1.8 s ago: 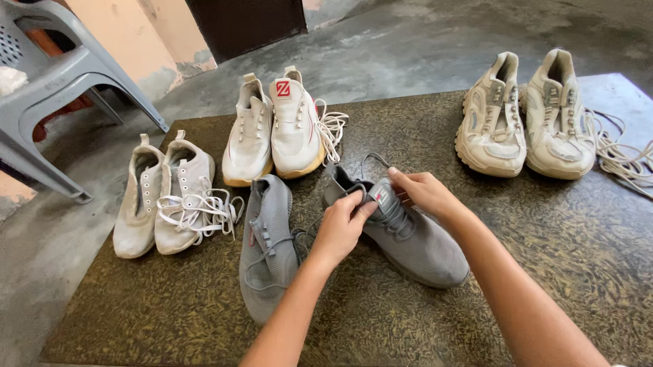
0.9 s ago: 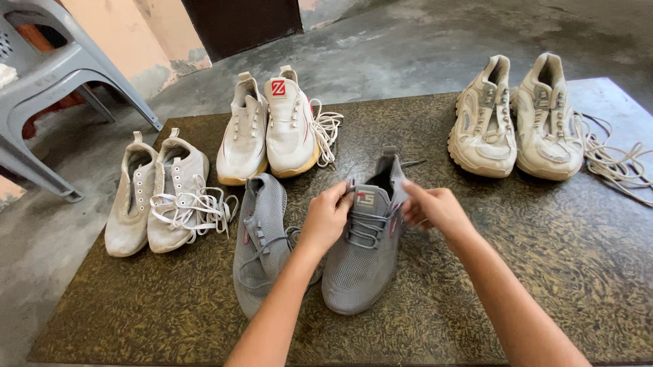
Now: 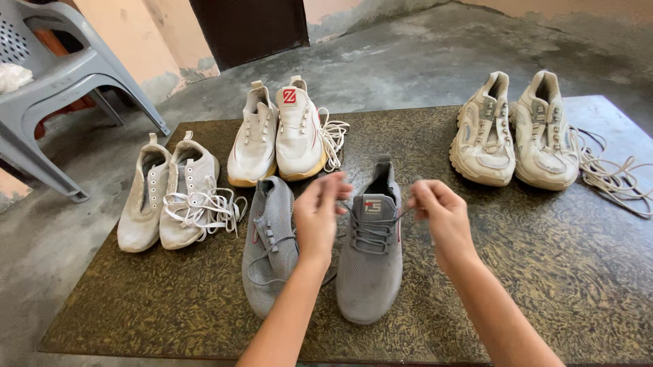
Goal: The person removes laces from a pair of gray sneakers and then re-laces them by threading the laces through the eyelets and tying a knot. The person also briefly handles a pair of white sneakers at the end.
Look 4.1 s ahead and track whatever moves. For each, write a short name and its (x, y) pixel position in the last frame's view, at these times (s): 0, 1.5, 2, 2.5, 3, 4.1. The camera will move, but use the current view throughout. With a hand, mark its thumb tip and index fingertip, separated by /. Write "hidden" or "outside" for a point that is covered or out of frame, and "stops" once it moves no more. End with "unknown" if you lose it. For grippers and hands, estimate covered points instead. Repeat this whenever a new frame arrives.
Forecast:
left hand: (332, 178)/(344, 175) (369, 190)/(355, 207) (355, 215)/(345, 217) (293, 240)/(284, 240) (319, 248)/(312, 226) (328, 214)/(343, 225)
right hand: (419, 184)/(410, 193) (388, 218)/(384, 201) (431, 194)/(431, 224) (459, 198)/(471, 219) (429, 206)/(436, 205) (411, 206)/(401, 220)

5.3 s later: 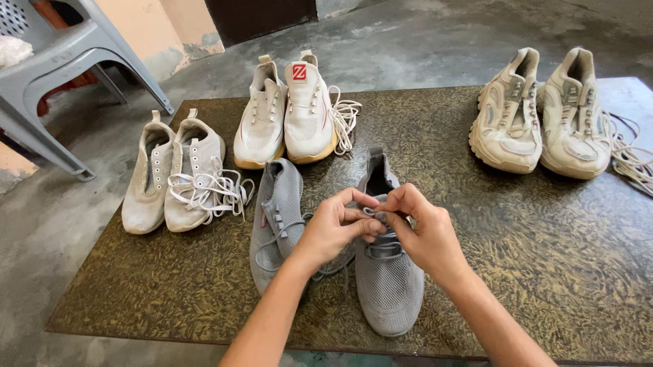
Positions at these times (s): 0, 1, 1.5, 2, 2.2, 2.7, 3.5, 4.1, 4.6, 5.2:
gray mesh sneaker: (388, 255) (388, 255) (388, 255) (388, 255) (388, 255) (388, 255) (387, 246) (427, 211) (455, 170) (461, 165)
gray shoelace: (298, 240) (298, 240) (298, 240) (298, 240) (298, 240) (298, 240) (298, 240) (298, 240) (298, 240) (340, 215)
gray shoelace: (379, 219) (390, 225) (384, 227) (384, 226) (383, 225) (386, 224) (474, 138) stops
left hand: (378, 223)/(374, 207) (382, 230)/(381, 218) (376, 223)/(368, 224) (372, 219)/(366, 220) (347, 217)/(342, 219) (336, 216)/(329, 221) (371, 268)/(364, 231) (407, 235)/(391, 199) (433, 203)/(416, 170) (386, 212)/(387, 192)
right hand: (387, 214)/(392, 206) (391, 209)/(381, 213) (397, 235)/(392, 223) (393, 233)/(406, 223) (412, 235)/(421, 226) (428, 231)/(433, 221) (392, 308)/(395, 241) (417, 289)/(428, 213) (447, 247)/(455, 180) (443, 233)/(473, 178)

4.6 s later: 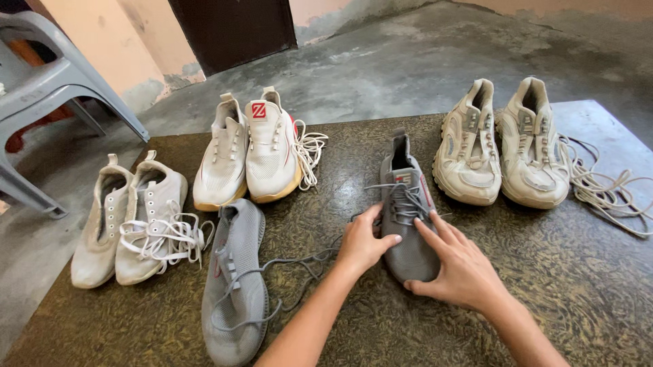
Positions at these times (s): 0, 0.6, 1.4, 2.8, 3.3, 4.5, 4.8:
gray mesh sneaker: (407, 212) (414, 207) (408, 190) (405, 139) (406, 148) stops
gray shoelace: (291, 275) (289, 264) (284, 273) (284, 273) (284, 273) (297, 281) (255, 250)
left hand: (397, 240)/(381, 204) (353, 248)/(354, 227) (389, 236)/(383, 209) (389, 194)/(388, 173) (349, 230)/(345, 199) (321, 271)/(316, 258) (268, 220)/(272, 216)
right hand: (411, 288)/(418, 215) (407, 273)/(435, 214) (403, 252)/(422, 208) (394, 201)/(405, 173) (360, 234)/(370, 201) (334, 265)/(337, 259) (306, 242)/(314, 229)

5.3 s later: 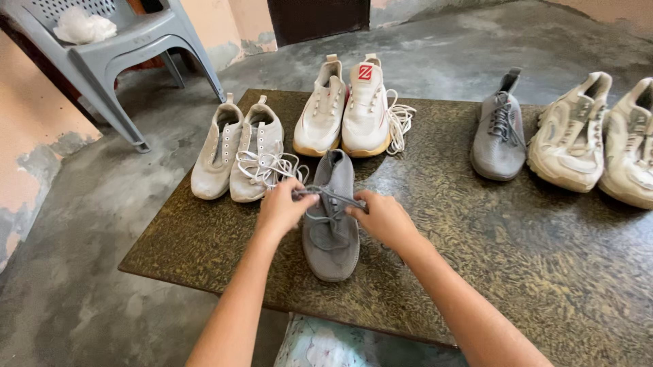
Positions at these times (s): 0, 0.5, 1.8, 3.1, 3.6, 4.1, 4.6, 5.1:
gray mesh sneaker: (332, 217) (347, 218) (461, 238) stops
gray shoelace: (326, 198) (339, 209) (421, 182) (419, 197) (469, 185) (482, 210) (507, 211) (516, 228)
left hand: (316, 199)/(306, 201) (331, 218)/(318, 209) (367, 175)/(363, 184) (449, 214)/(441, 236) (454, 187)/(439, 200) (426, 185)/(416, 201) (423, 176)/(410, 193) (427, 185)/(420, 198)
right hand: (347, 210)/(356, 199) (357, 218)/(375, 218) (473, 193)/(484, 193) (513, 203)/(500, 199) (456, 182)/(444, 197) (488, 197)/(493, 189) (500, 196)/(505, 200) (458, 191)/(450, 199)

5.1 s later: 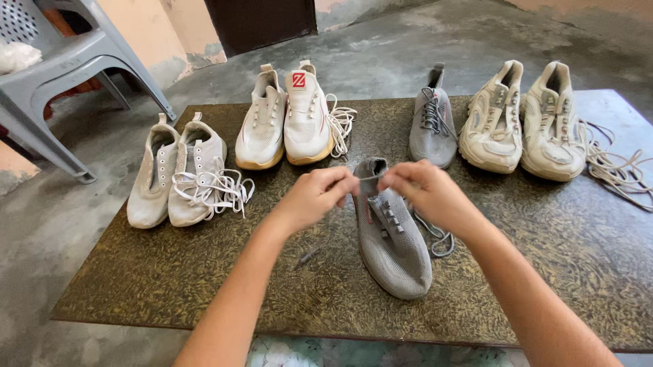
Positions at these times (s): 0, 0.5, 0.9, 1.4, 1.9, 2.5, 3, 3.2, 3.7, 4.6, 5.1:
gray mesh sneaker: (391, 230) (391, 230) (391, 230) (391, 230) (389, 231) (393, 227) (389, 216) (389, 217) (380, 220) (379, 215) (373, 216)
gray shoelace: (423, 216) (428, 213) (399, 245) (404, 233) (408, 227) (413, 219) (425, 216) (428, 215) stops
left hand: (355, 184)/(352, 196) (313, 188)/(312, 183) (350, 213)/(342, 207) (377, 245)/(365, 238) (372, 224)/(374, 193) (398, 197)/(389, 187) (404, 185)/(394, 176) (396, 216)/(377, 204) (380, 220)/(376, 214) (378, 226)/(375, 216) (375, 222)/(373, 219)
right hand: (389, 185)/(384, 193) (436, 172)/(422, 182) (383, 201)/(378, 210) (376, 206)/(365, 208) (400, 224)/(393, 224) (420, 216)/(411, 213) (405, 234)/(402, 228) (414, 229)/(411, 224) (404, 223)/(404, 215) (393, 235)/(395, 224) (378, 234)/(385, 223)

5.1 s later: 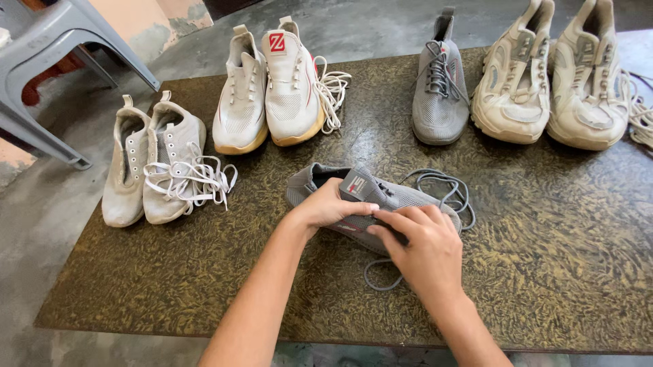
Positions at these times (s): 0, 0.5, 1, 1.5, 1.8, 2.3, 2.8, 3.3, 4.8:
gray mesh sneaker: (367, 209) (362, 216) (368, 222) (368, 222) (368, 222) (368, 222) (385, 214) stops
gray shoelace: (437, 199) (437, 203) (424, 205) (415, 212) (326, 224) (331, 232) (409, 209) (436, 180) (469, 158)
left hand: (374, 210)/(373, 205) (345, 205)/(342, 178) (307, 210)/(318, 212) (318, 236)/(323, 238) (302, 222)/(311, 216) (264, 242)/(264, 229) (343, 176)/(352, 163) (409, 162)/(411, 159) (387, 130)/(378, 131)
right hand: (375, 229)/(383, 215) (364, 226)/(371, 218) (326, 230)/(322, 203) (283, 236)/(292, 229) (307, 236)/(301, 217) (312, 263)/(320, 251) (445, 187)/(448, 178) (456, 177)/(456, 168) (535, 172)/(536, 157)

